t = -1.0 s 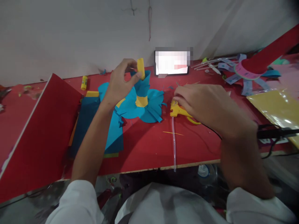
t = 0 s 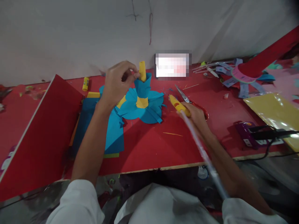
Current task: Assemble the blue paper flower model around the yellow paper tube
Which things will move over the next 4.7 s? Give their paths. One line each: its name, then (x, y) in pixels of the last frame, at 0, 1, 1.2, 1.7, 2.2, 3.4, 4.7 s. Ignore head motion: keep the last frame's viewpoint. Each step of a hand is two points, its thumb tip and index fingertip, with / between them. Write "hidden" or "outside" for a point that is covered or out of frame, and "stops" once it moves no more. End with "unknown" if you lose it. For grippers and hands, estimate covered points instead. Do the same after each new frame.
yellow hot glue gun: (180, 107) (169, 81) (170, 80) (171, 79) (169, 76) (163, 75) (205, 98)
left hand: (141, 74)/(138, 75) (139, 84)/(141, 85) (139, 84)/(141, 85) (140, 86)/(141, 84) stops
right hand: (180, 113)/(178, 108) (163, 89)/(168, 97) (164, 89)/(172, 97) (164, 89)/(176, 98) (162, 85)/(173, 93) (158, 87)/(174, 92) (203, 108)/(205, 106)

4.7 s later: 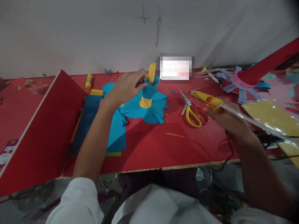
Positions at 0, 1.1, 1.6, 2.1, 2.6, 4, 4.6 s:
yellow hot glue gun: (209, 101) (218, 109) stops
left hand: (145, 85)/(147, 82) (145, 85)/(145, 81) (153, 83)/(145, 79) (154, 82)/(147, 80) (150, 81)/(145, 81) stops
right hand: (206, 111)/(208, 108) (166, 81)/(163, 78) (157, 83)/(156, 81) (155, 83)/(155, 79) stops

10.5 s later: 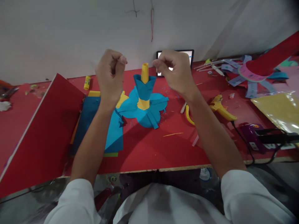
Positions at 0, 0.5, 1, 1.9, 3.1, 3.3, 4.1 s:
blue paper flower model with yellow tube: (143, 101) (145, 101) (147, 103) (149, 107) (147, 103) stops
left hand: (127, 56)/(126, 66) (146, 98)/(136, 83) (152, 105)/(145, 91) (153, 105)/(146, 92) (150, 108)/(145, 94) unknown
right hand: (152, 58)/(163, 73) (165, 93)/(164, 91) (151, 112)/(152, 89) (154, 108)/(153, 93) (157, 109)/(154, 100) stops

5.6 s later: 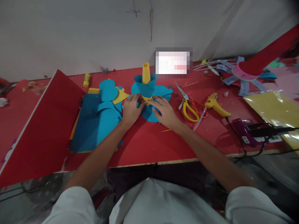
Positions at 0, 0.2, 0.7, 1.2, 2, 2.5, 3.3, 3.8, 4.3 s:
yellow-handled scissors: (187, 103) (187, 103) (187, 103) (187, 103) (187, 103) (187, 103) (193, 100) (189, 101) (189, 101)
slim grey pen: (181, 105) (181, 105) (181, 105) (181, 105) (181, 105) (181, 105) (181, 105) (175, 102) (171, 105)
left hand: (144, 101)/(143, 97) (143, 102)/(143, 97) (144, 101)/(143, 98) (140, 102)/(143, 99) (140, 102)/(144, 98) (140, 102)/(143, 98) (140, 101)/(143, 98) (144, 103)/(145, 102) (146, 114)/(152, 113)
right hand: (154, 108)/(146, 102) (154, 109)/(146, 103) (154, 109)/(147, 104) (154, 109)/(148, 105) (155, 109)/(148, 105) (170, 108)/(166, 106) (186, 111)/(185, 110) (185, 101)/(181, 101) (176, 103)/(172, 102)

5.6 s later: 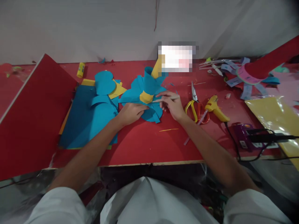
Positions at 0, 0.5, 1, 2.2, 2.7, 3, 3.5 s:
right hand: (160, 96)/(157, 99) (153, 103)/(156, 104) (153, 104)/(157, 106) (154, 107)/(156, 107) (154, 107)/(157, 107) (155, 107)/(157, 107) (155, 104)/(155, 107)

